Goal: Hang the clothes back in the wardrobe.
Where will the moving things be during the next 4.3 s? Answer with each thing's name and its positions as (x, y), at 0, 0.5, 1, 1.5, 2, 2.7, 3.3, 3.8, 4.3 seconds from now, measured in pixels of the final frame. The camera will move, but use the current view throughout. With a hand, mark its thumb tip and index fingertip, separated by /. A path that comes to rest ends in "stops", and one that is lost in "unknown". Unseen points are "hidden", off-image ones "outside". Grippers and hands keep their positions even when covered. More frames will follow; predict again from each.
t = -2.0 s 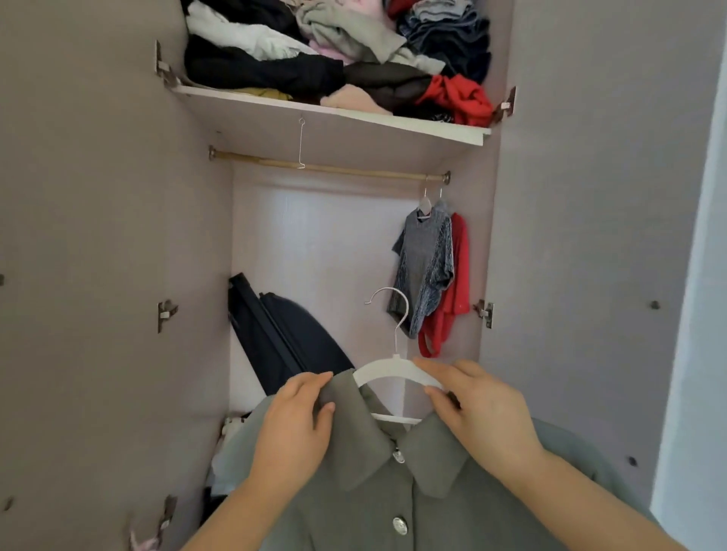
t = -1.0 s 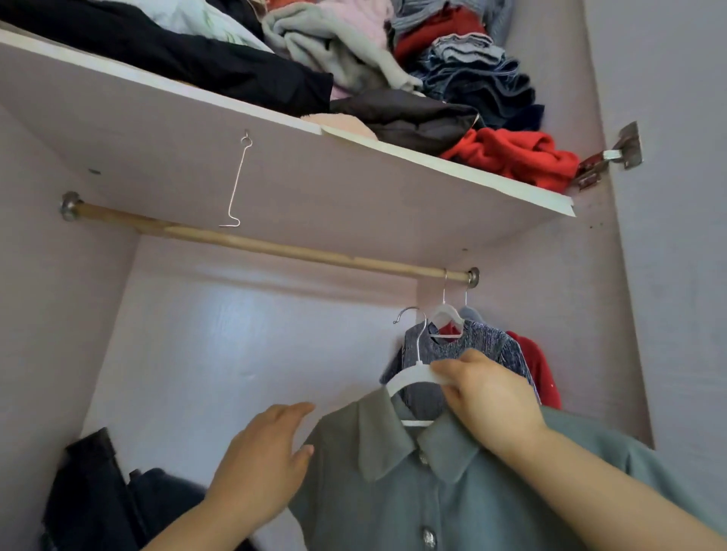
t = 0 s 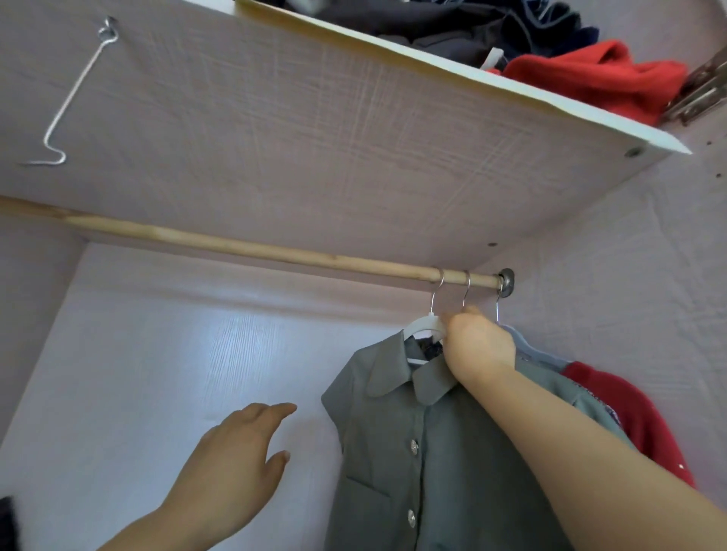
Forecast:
green short-sleeved shirt on hanger: (454, 454) (490, 513) (490, 513) hidden hidden hidden hidden hidden hidden
left hand: (297, 430)/(304, 376) outside/(214, 519) unknown
right hand: (464, 338)/(448, 329) (348, 535)/(340, 475) unknown

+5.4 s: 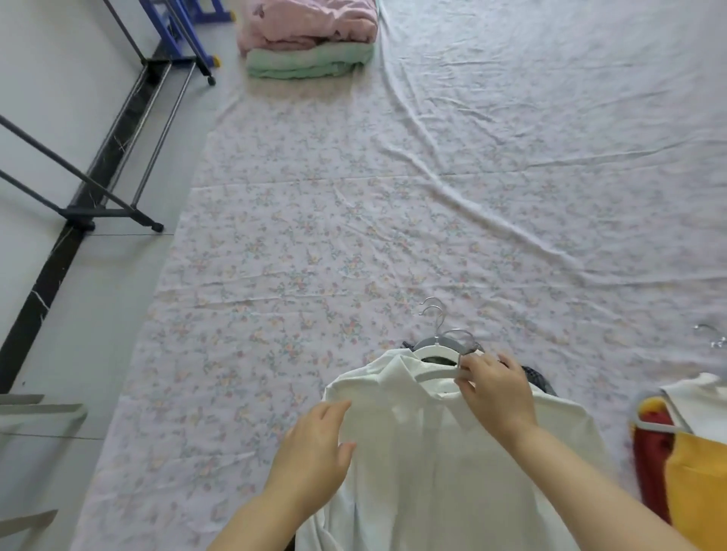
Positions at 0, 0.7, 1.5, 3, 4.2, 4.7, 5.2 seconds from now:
plain white shirt on hanger: (437, 466) outside hidden hidden hidden hidden hidden
left hand: (353, 424)/(349, 382) outside unknown

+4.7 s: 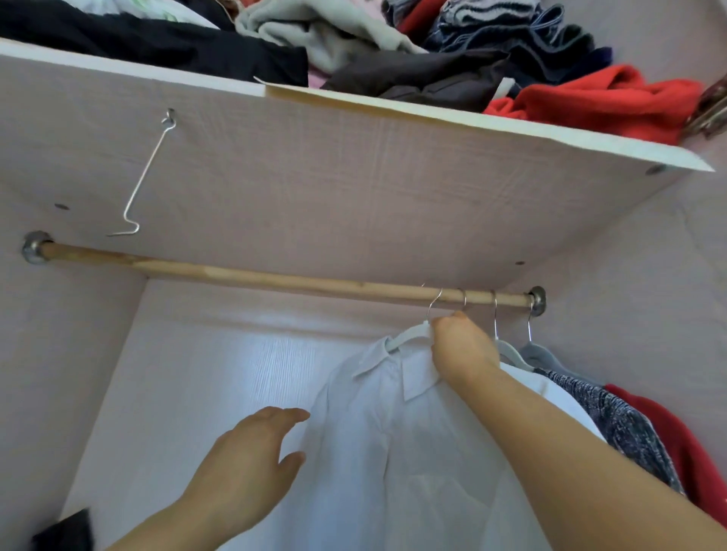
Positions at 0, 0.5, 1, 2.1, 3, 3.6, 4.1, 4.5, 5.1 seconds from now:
left hand: (308, 434)/(316, 386) (266, 483)/(276, 428) unknown
right hand: (452, 344)/(438, 336) (413, 406)/(403, 358) unknown

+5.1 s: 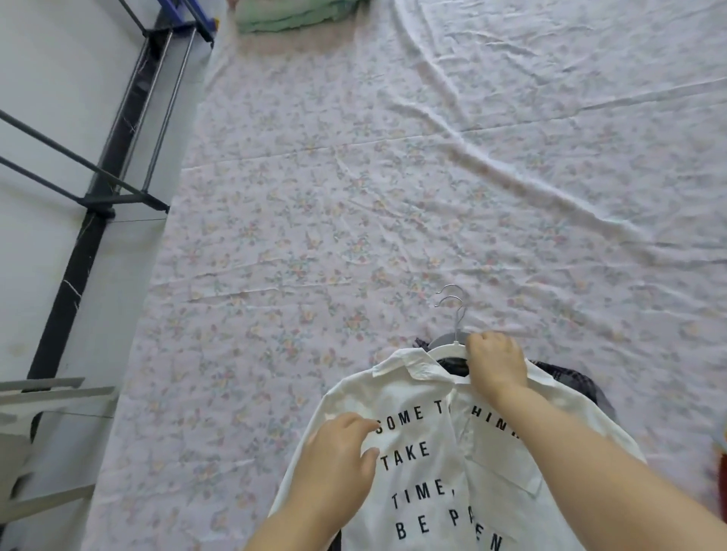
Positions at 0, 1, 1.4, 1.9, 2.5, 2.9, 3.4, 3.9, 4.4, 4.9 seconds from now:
white shirt with black lettering on hanger: (443, 466) outside hidden hidden hidden hidden hidden hidden hidden hidden

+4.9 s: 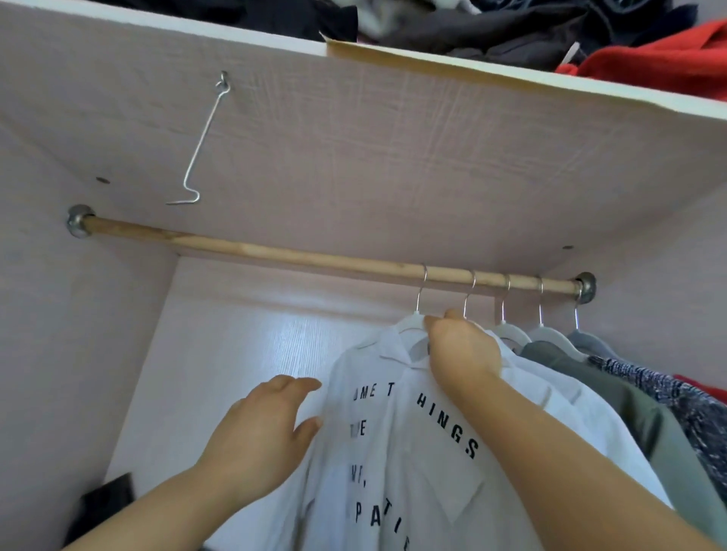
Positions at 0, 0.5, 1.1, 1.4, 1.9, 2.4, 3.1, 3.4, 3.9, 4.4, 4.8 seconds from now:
left hand: (323, 401)/(327, 357) (293, 433)/(298, 383) outside unknown
right hand: (454, 350)/(437, 334) (455, 361)/(443, 331) outside unknown

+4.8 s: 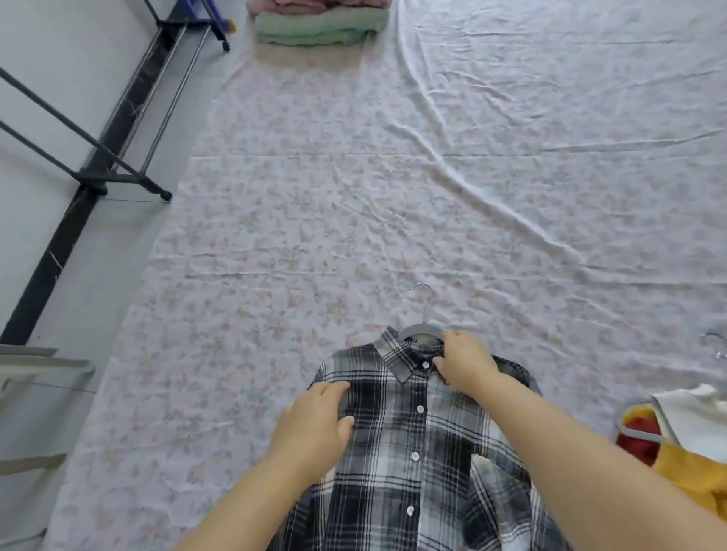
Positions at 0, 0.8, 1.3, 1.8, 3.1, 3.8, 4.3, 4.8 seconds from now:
black and white plaid shirt on hanger: (418, 454) (413, 467) outside outside hidden hidden hidden hidden
left hand: (353, 406)/(349, 370) (355, 409)/(349, 369) outside/(358, 541) unknown
right hand: (433, 354)/(441, 338) (438, 375)/(437, 374) outside unknown

